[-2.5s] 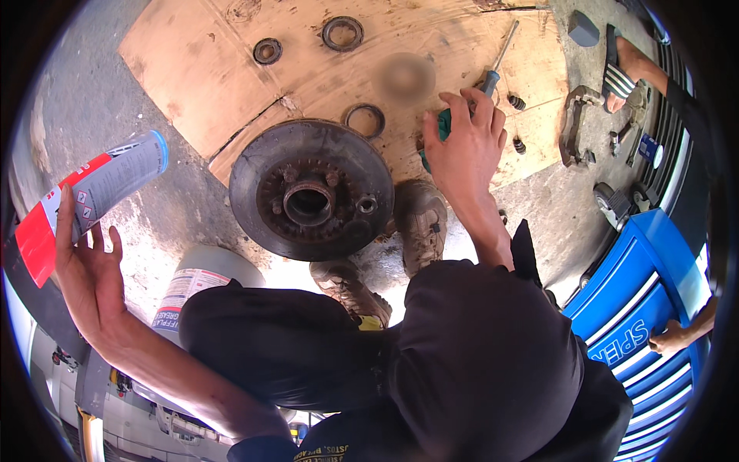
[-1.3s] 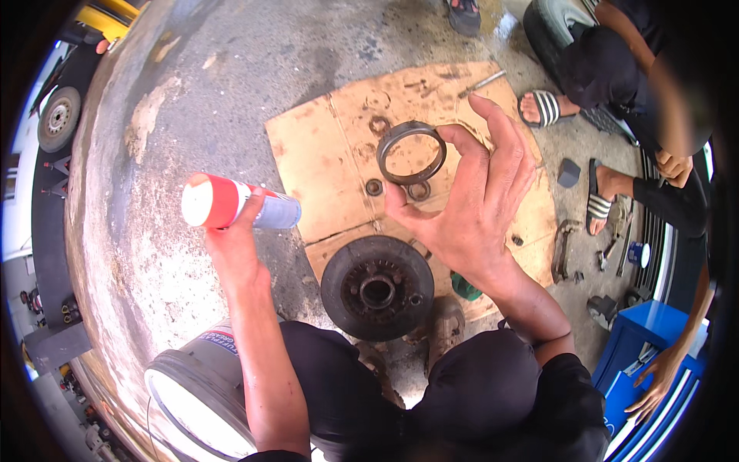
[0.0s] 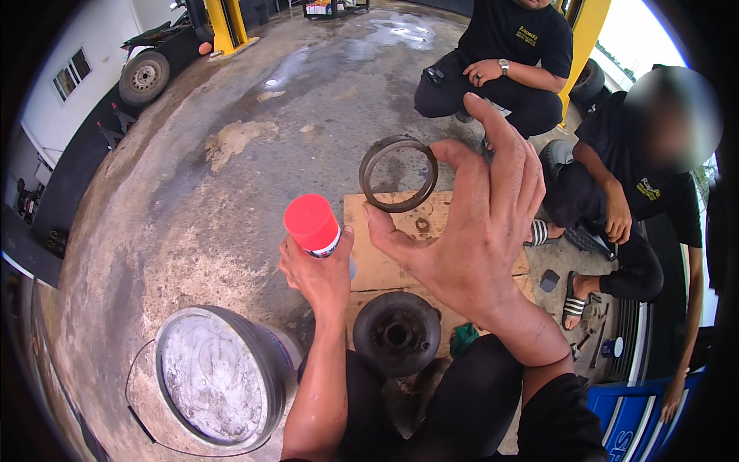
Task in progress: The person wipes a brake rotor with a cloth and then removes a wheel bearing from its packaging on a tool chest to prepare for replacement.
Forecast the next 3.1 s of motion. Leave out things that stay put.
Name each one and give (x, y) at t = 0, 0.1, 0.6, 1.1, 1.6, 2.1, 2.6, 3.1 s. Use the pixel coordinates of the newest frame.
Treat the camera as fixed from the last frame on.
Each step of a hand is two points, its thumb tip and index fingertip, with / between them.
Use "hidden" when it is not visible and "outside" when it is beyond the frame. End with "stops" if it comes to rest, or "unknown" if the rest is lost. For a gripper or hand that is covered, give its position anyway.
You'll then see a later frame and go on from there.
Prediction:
spray can with red cap: (322, 237) (321, 239) (310, 243) (312, 244) (306, 244) stops
dark metal bearing race ring: (398, 173) (399, 177) (380, 187) (384, 207) (349, 242) (353, 237) (366, 233) (370, 224)
right hand: (401, 203)/(447, 151) (401, 206)/(449, 152) (398, 217)/(419, 149) (402, 233)/(418, 163) (379, 259)/(387, 184) (366, 263)/(383, 187) (372, 263)/(387, 185) (380, 250)/(386, 182)

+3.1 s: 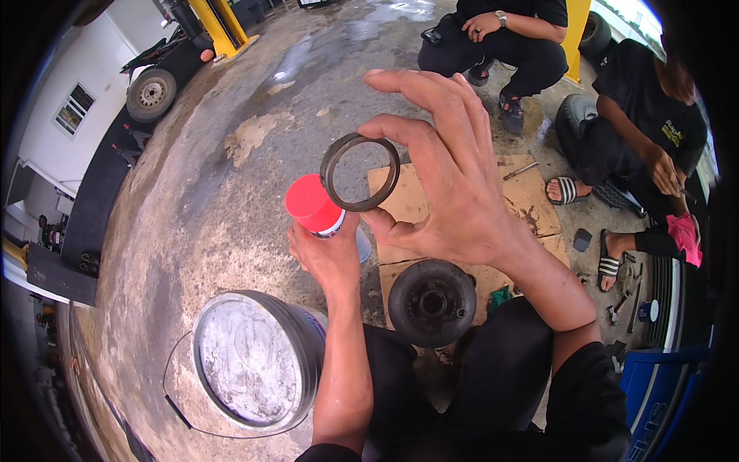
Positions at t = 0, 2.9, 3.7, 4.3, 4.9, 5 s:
spray can with red cap: (323, 214) (366, 322) stops
dark metal bearing race ring: (360, 171) (529, 375) stops
left hand: (356, 209)/(316, 199) (349, 341)/(343, 345) (533, 414)/(520, 403) unknown
right hand: (389, 206)/(379, 135) outside/(579, 448) unknown

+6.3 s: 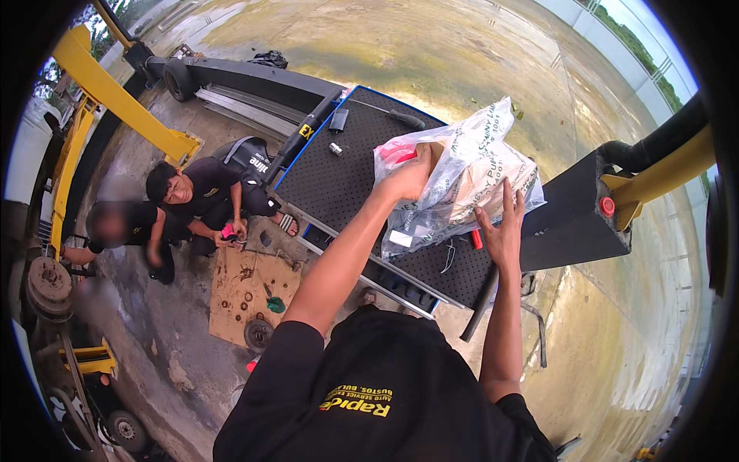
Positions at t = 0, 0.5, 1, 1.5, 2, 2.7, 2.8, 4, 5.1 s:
clear plastic parts bag with green print: (458, 179) (463, 180) (468, 184) (472, 202) (468, 190) (469, 182) (469, 182) (469, 182) (467, 198)
brown cardboard box: (479, 179) (479, 179) (460, 189) (474, 142) (358, 85) (369, 177) (366, 177) (364, 173) (357, 171)
left hand: (436, 190)/(425, 143) (451, 179)/(451, 130) (463, 193)/(457, 144) (488, 156)/(491, 102) (304, 73)/(264, 27) (386, 234)/(337, 206) (382, 236)/(330, 203) (351, 194)/(352, 181) (460, 232)/(469, 206)
right hand: (481, 209)/(510, 179) (481, 220)/(494, 197) (491, 196)/(489, 176) (521, 243)/(520, 235) (530, 242)/(532, 235) (545, 243)/(539, 231) (539, 214)/(533, 196) (381, 203)/(375, 192) (483, 248)/(488, 240)

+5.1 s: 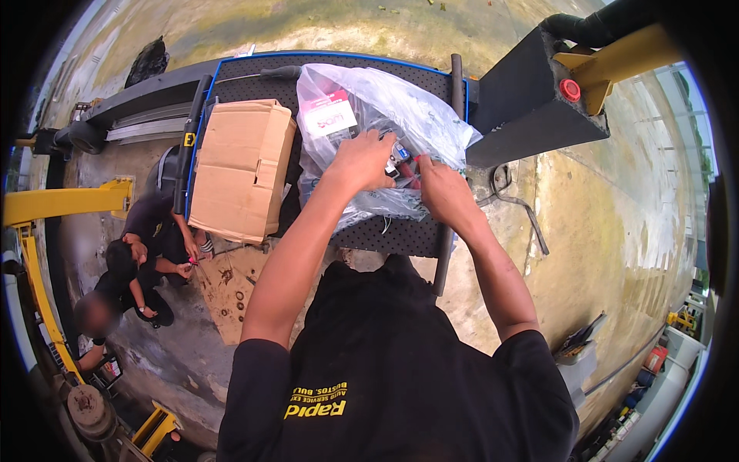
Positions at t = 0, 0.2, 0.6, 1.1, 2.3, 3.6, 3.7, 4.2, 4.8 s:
small JTEKT Koyo bearing box: (390, 156) (386, 156) (313, 150) (293, 222) (321, 385) (310, 431) (310, 428) (314, 435) (343, 426)
left hand: (387, 176)/(387, 141) (373, 193)/(374, 150) (326, 161)/(314, 121) (254, 220)/(280, 195) (296, 384)/(297, 356) (296, 439)/(278, 421) (300, 434)/(283, 418) (318, 451)/(296, 422) (361, 426)/(328, 417)
right hand: (421, 185)/(425, 171) (421, 174)/(428, 145) (411, 165)/(407, 134) (415, 159)/(396, 153) (340, 393)/(320, 391) (326, 431)/(301, 423) (327, 428)/(301, 420) (321, 430)/(311, 429) (342, 424)/(339, 431)

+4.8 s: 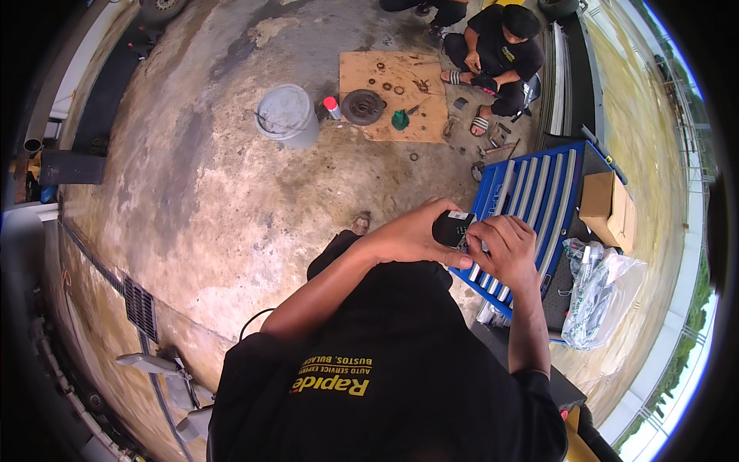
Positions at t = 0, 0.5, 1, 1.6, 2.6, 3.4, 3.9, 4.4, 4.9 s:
small JTEKT Koyo bearing box: (454, 229) (426, 245) (444, 236) (432, 249) (581, 280) (627, 300) (603, 310) stops
new wheel bearing in clear wrapper: hidden hidden hidden hidden hidden (546, 253) (563, 265) (569, 262) (573, 259)
left hand: (463, 260)/(462, 209) (446, 273)/(449, 243) (429, 238)/(448, 224) (420, 201)/(428, 231) (558, 251)/(572, 242) (541, 256)/(556, 234) (567, 246)/(572, 241) (570, 246)/(578, 238) (568, 278)/(582, 231)
right hand: (473, 233)/(478, 231) (452, 249)/(458, 245) (426, 257)/(436, 246) (412, 265)/(427, 242) (515, 286)/(556, 265) (594, 298)/(608, 305) (579, 304)/(583, 318) (594, 305)/(595, 315) (587, 303)/(590, 309)

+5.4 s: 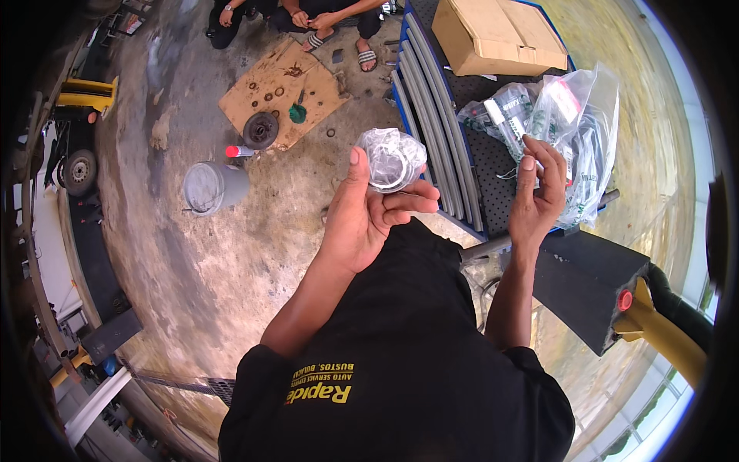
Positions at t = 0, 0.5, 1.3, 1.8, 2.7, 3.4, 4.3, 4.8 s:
new wheel bearing in clear wrapper: (390, 161) (389, 183) (404, 195) (403, 191) (405, 191) (387, 191) (400, 209) (396, 174)
left hand: (361, 153)/(413, 158) (345, 163)/(390, 160) (377, 179)/(404, 172) (355, 168)/(399, 171) (368, 169)/(401, 167) (372, 165)/(399, 164) (399, 173)/(408, 186) (377, 144)/(398, 138)
right hand: (520, 157)/(528, 139) (423, 145)/(410, 163) (448, 135)/(439, 148) (430, 149)/(438, 148) (450, 142)/(452, 145) (414, 167)/(417, 163) (577, 138)/(556, 145) (440, 157)/(441, 151)

